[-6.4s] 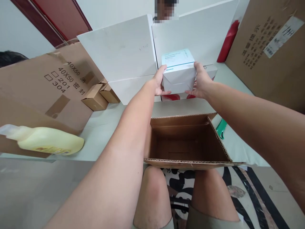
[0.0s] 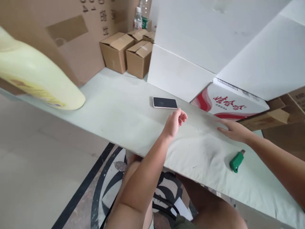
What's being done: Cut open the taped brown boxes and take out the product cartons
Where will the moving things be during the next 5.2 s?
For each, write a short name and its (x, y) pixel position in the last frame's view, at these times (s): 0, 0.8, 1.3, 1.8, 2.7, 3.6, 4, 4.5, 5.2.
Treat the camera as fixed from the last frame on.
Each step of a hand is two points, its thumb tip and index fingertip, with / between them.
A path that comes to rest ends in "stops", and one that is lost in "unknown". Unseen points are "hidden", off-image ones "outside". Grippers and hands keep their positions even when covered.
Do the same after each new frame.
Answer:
narrow brown cardboard box: (139, 59) (134, 68) (143, 90) (198, 146) (204, 155) (212, 159) (213, 159) (216, 162) (223, 163)
green utility knife: (237, 160) (237, 160) (237, 160) (237, 160) (241, 157) (275, 181) (240, 155) (240, 155) hidden
left hand: (180, 108)/(186, 119) (123, 99)/(129, 107) (112, 102)/(116, 105) (183, 126)/(187, 125) (206, 142)/(205, 137) (205, 146)/(206, 140) (207, 145)/(206, 140) (209, 146)/(208, 142) (203, 155)/(199, 148)

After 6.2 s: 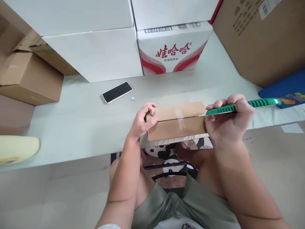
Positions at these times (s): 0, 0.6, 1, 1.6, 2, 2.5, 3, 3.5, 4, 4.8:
narrow brown cardboard box: (176, 122) (177, 120) (174, 122) (174, 120) (174, 119) (182, 119) (181, 119) (182, 119) (184, 116) (168, 120)
green utility knife: (241, 107) (239, 109) (224, 115) (232, 112) (230, 120) (231, 107) (217, 104) (206, 103) stops
left hand: (156, 119)/(149, 117) (159, 115)/(149, 114) (156, 116)/(148, 115) (158, 113)/(147, 113) (158, 110)/(148, 112) (157, 115)/(146, 108) (156, 110)/(157, 116) (151, 111)/(158, 126) (153, 109)/(153, 121) (132, 114)/(132, 123)
right hand: (235, 97)/(228, 105) (216, 101)/(217, 109) (200, 114)/(201, 115) (217, 109)/(214, 112) (213, 121)/(212, 119) (220, 101)/(223, 98) unknown

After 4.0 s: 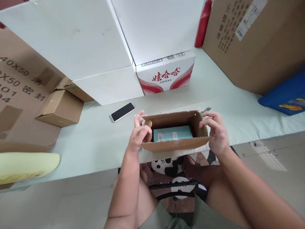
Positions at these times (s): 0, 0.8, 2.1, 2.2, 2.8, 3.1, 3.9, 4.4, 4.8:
narrow brown cardboard box: (174, 132) (156, 139) (160, 149) (159, 149) (158, 147) (158, 144) (161, 150) (155, 126) (155, 114)
teal and white product carton: (172, 134) (172, 134) (164, 146) (163, 145) (164, 141) (160, 136) (160, 151) (192, 103) (199, 92)
left hand: (146, 127)/(149, 137) (130, 132)/(131, 140) (139, 149)/(138, 154) (139, 148)/(138, 153) (139, 143)/(138, 148) (134, 159)/(137, 140) (151, 167)/(142, 122) (147, 141)/(133, 116) (146, 133)/(132, 112)
right hand: (215, 128)/(197, 130) (203, 121)/(196, 120) (178, 150)/(157, 141) (177, 148)/(156, 139) (172, 147)/(157, 135) (164, 145)/(152, 127) (185, 169)/(173, 135) unknown

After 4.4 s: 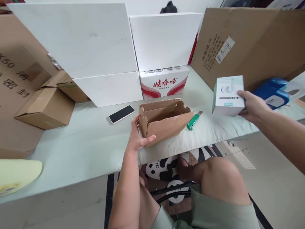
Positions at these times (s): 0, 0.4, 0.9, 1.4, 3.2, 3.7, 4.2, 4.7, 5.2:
narrow brown cardboard box: (164, 122) (164, 112) (168, 107) (172, 109) (180, 104) (195, 83) (181, 89) (224, 111) (235, 80)
teal and white product carton: (193, 103) (194, 96) (195, 91) (201, 71) hidden hidden (195, 73) stops
left hand: (155, 137)/(140, 115) (153, 131)/(139, 112) (158, 128)/(143, 110) (150, 94)/(137, 88) (180, 110)/(173, 110) (193, 90)/(186, 91) (181, 96)/(172, 97) (203, 114)/(200, 120) (182, 117)/(186, 110)

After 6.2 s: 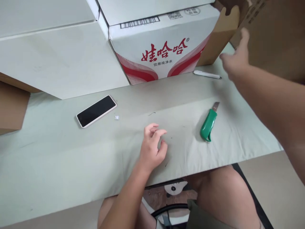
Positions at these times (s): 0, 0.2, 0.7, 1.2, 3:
green utility knife: (209, 123) (209, 123) (208, 119) (151, 140) hidden
white pen: (207, 74) (207, 74) (207, 74) (207, 74) (195, 79)
left hand: (159, 140)/(166, 133) (158, 141)/(163, 135) (152, 147)/(155, 139) (153, 138)/(161, 131) (145, 133)/(152, 134)
right hand: (220, 64)/(235, 43) (211, 96)/(215, 88) (200, 126)/(199, 119) (151, 147)/(150, 149) (195, 85)/(192, 84)

